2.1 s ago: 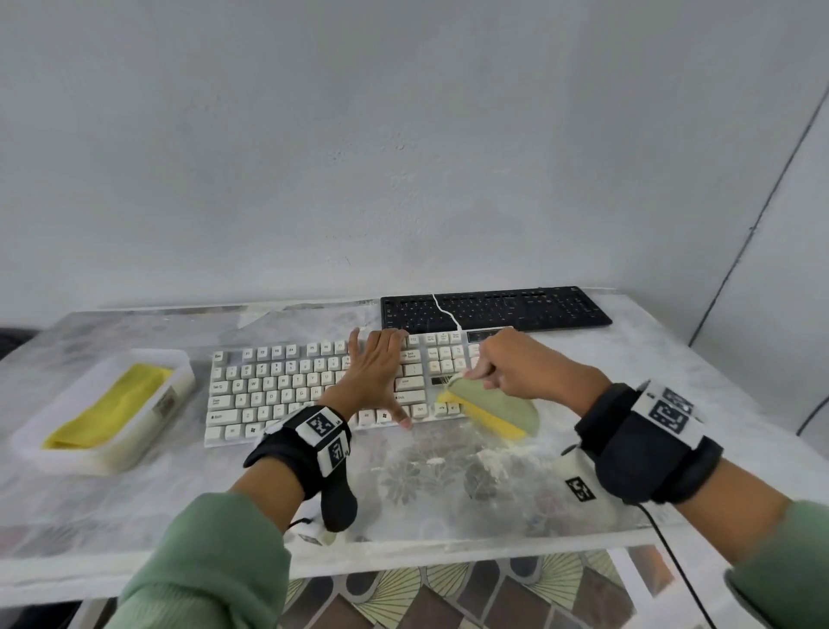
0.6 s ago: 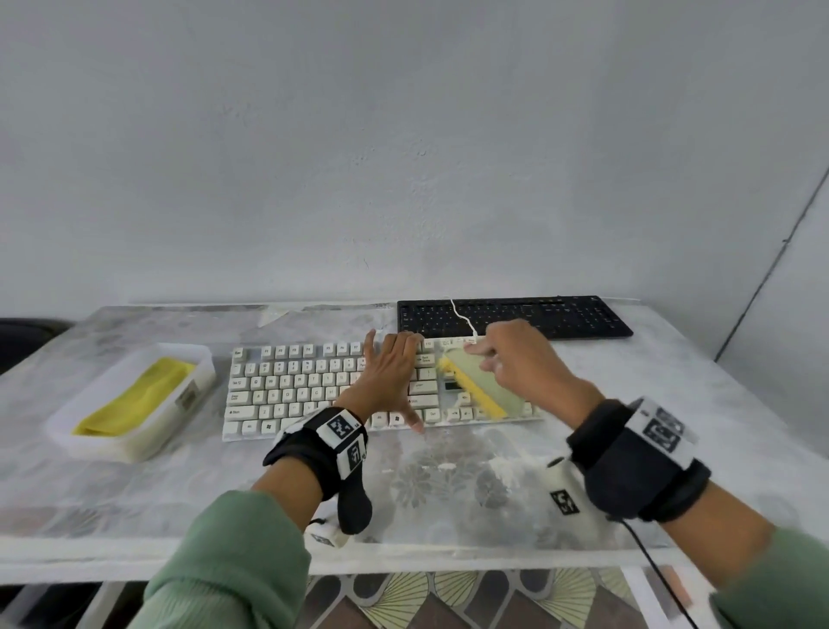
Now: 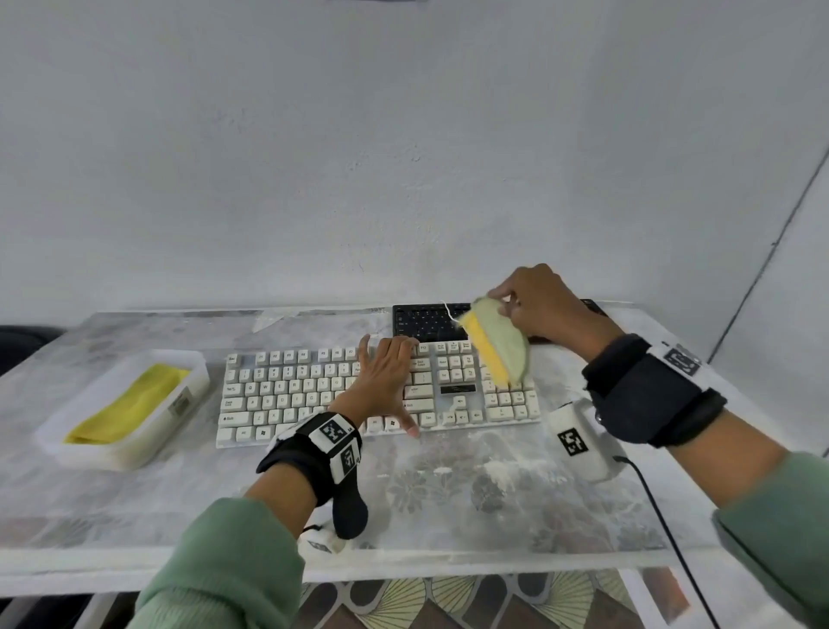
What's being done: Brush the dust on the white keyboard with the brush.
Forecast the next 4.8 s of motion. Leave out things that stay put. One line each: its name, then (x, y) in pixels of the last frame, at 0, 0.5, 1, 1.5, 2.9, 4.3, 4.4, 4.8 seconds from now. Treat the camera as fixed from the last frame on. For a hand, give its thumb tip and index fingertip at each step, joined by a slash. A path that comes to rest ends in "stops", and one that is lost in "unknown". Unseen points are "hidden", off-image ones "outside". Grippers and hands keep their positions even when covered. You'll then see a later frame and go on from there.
green hand brush with yellow bristles: (496, 341) (520, 366) (532, 324) (550, 367) (461, 400) (452, 391) (452, 391) (370, 332)
left hand: (425, 433)/(411, 341) (426, 435)/(411, 342) (427, 436)/(411, 339) (427, 437)/(416, 339) (422, 432)/(410, 342) (252, 444)/(260, 367) (252, 446)/(260, 366) (254, 447)/(245, 357)
right hand: (503, 304)/(487, 293) (527, 340)/(522, 314) (546, 303)/(545, 280) (567, 341)/(561, 319) (470, 373)/(468, 377) (461, 365)/(454, 346) (462, 368)/(456, 347) (378, 318)/(363, 296)

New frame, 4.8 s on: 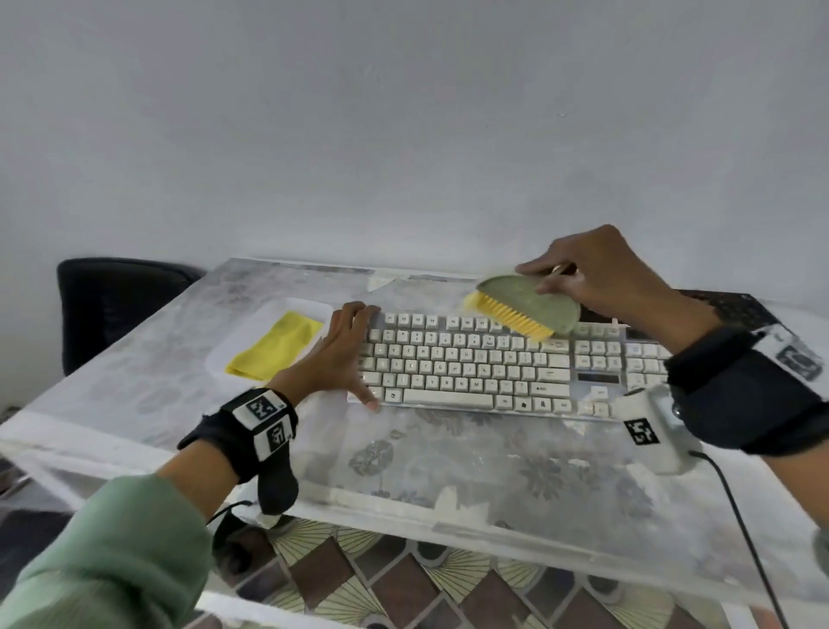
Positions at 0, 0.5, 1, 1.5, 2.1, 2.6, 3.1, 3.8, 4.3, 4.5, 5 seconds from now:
green hand brush with yellow bristles: (525, 306) (428, 324) (447, 329) (496, 329) (471, 321) (485, 316) (510, 322) (557, 340) (575, 328) (542, 319) (543, 320)
right hand: (537, 292)/(521, 267) (420, 297)/(429, 306) (428, 304)/(446, 311) (473, 305)/(497, 314) (472, 273)/(460, 273) (474, 282)/(453, 275) (506, 292)/(493, 298) (539, 305)/(519, 303) (566, 297)/(553, 307) (528, 292)/(538, 307) (521, 300)/(550, 302)

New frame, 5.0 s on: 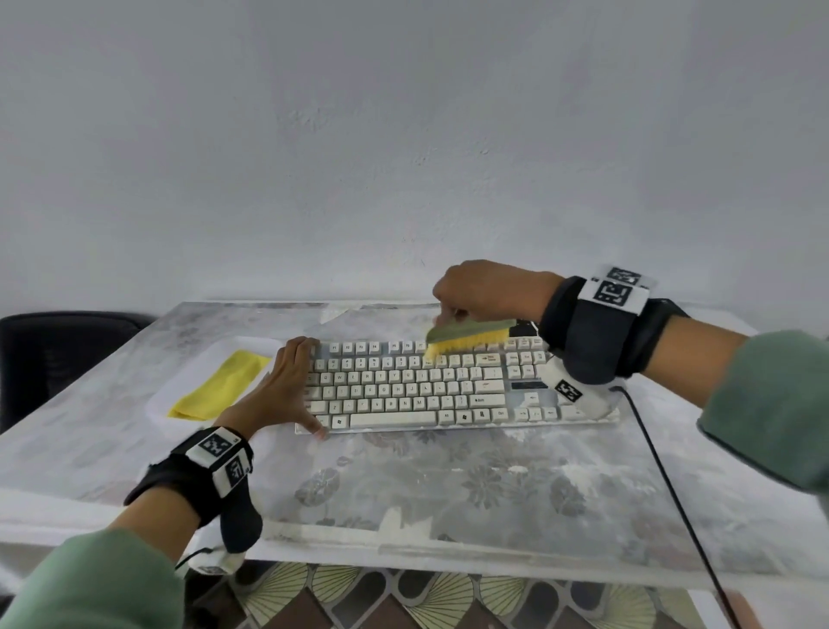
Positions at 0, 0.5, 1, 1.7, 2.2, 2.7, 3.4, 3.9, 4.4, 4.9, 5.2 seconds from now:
green hand brush with yellow bristles: (468, 336) (513, 328) (534, 323) (540, 380) (528, 380) (524, 392) (501, 371) (481, 388) (469, 405) (460, 403) (438, 355)
white keyboard: (457, 384) (456, 383) (461, 384) (463, 386) (469, 387) (463, 383) (448, 384) (446, 388) (442, 386) stops
right hand: (448, 320)/(470, 319) (527, 296)/(517, 285) (557, 301)/(550, 281) (561, 355)/(554, 348) (549, 359)/(541, 354) (538, 369)/(531, 360) (522, 343)/(521, 322) (510, 365)/(510, 352) (486, 383)/(488, 355) (474, 382)/(473, 362) (452, 339)/(455, 313)

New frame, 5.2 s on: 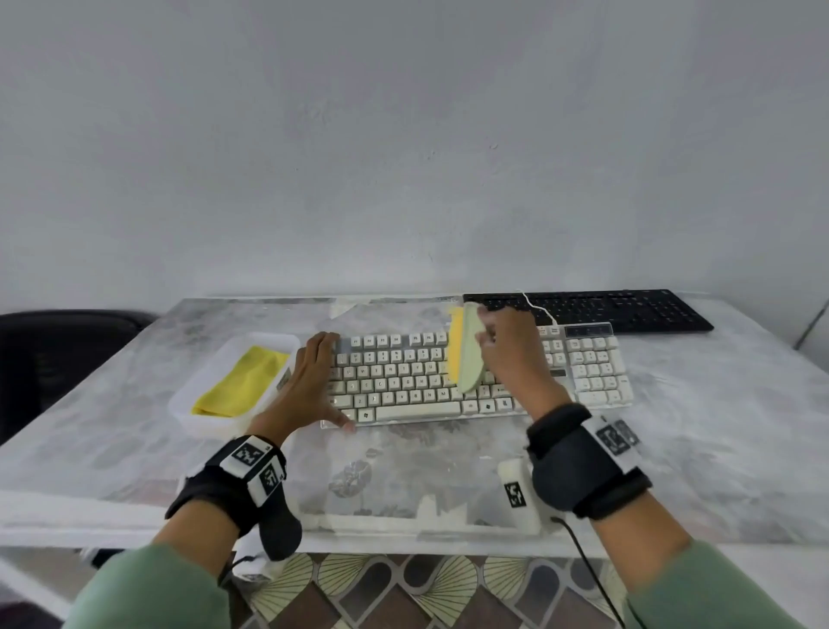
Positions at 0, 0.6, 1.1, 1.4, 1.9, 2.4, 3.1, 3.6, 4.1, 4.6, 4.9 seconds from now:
green hand brush with yellow bristles: (465, 348) (451, 372) (426, 366) (422, 379) (402, 379) (373, 353) (359, 395) (389, 399) (376, 391) (374, 378) (379, 366)
white keyboard: (475, 375) (478, 375) (478, 374) (480, 374) (477, 373) (479, 373) (479, 375) (453, 381) stops
left hand: (368, 427)/(339, 343) (363, 430)/(339, 342) (362, 432)/(338, 343) (362, 433)/(335, 341) (363, 435)/(337, 340) (362, 433)/(336, 336) (360, 429)/(339, 337) (355, 422)/(344, 347) (349, 419)/(331, 362) (348, 424)/(332, 366) (332, 419)/(340, 353)
right hand: (479, 331)/(480, 306) (464, 357)/(462, 334) (437, 345)/(435, 325) (430, 347)/(428, 326) (412, 348)/(411, 325) (381, 328)/(381, 308) (363, 375)/(365, 352) (386, 370)/(377, 349) (384, 353)/(382, 346) (374, 335)/(370, 336) (379, 327)/(378, 331)

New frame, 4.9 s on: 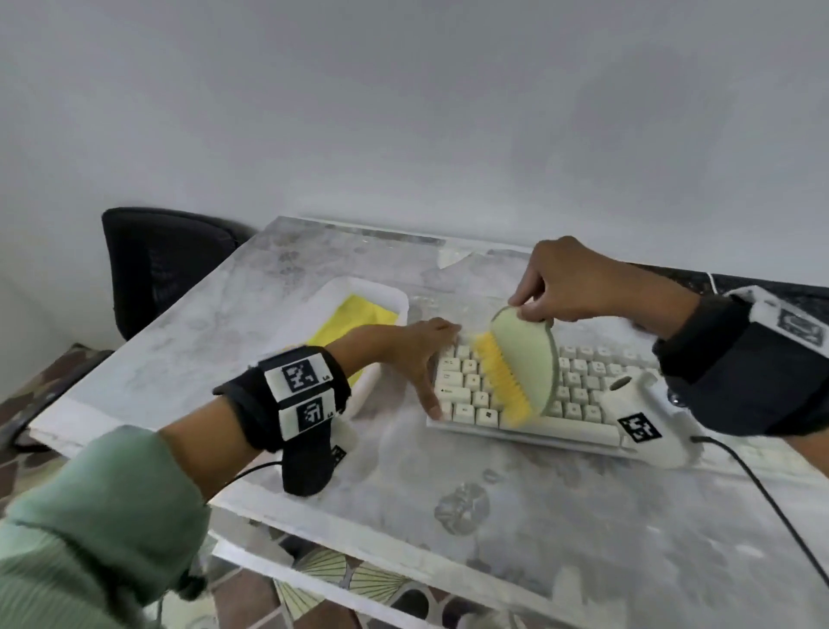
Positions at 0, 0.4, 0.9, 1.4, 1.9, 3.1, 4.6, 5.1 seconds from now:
green hand brush with yellow bristles: (518, 364) (549, 377) (550, 349) (534, 369) (521, 328) (436, 308) (415, 347) (412, 360)
left hand: (439, 409)/(453, 320) (459, 354)/(478, 326) (445, 374)/(483, 334) (449, 340)/(474, 336) (501, 260)/(522, 249) (427, 295)/(423, 235) (399, 341)/(377, 281) (398, 354)/(366, 295)
right hand: (529, 310)/(523, 314) (534, 327)/(518, 317) (544, 307)/(531, 291) (525, 317)/(511, 309) (538, 288)/(530, 219) (604, 444)/(570, 338) (611, 453)/(566, 341) (614, 451)/(568, 338)

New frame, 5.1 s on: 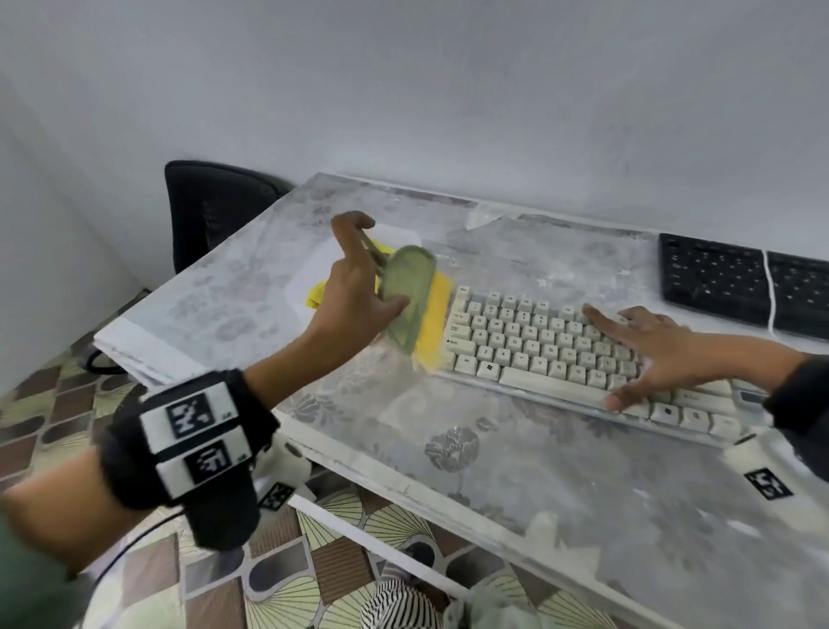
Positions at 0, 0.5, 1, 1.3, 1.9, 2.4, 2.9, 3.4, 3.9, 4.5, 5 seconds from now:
green hand brush with yellow bristles: (416, 305) (405, 323) (423, 343) (433, 299) (492, 301) (521, 295) (523, 339) (466, 370) (494, 376) (545, 392) (546, 384)
white keyboard: (613, 366) (613, 366) (613, 366) (613, 366) (613, 366) (613, 366) (630, 368) (649, 368) (647, 373) stops
left hand: (404, 299)/(374, 236) (393, 311)/(358, 244) (411, 328)/(383, 255) (420, 291)/(407, 224) (499, 283)/(509, 149) (438, 317)/(499, 248) (443, 349)/(488, 281) stops
right hand: (605, 409)/(583, 301) (609, 409)/(584, 303) (607, 409)/(585, 302) (609, 408)/(584, 302) (582, 241)/(592, 172) (549, 244)/(543, 184) (537, 326)/(499, 250) (491, 383)/(464, 370) (526, 388)/(499, 375) (570, 409)/(535, 390) (572, 390)/(532, 377)

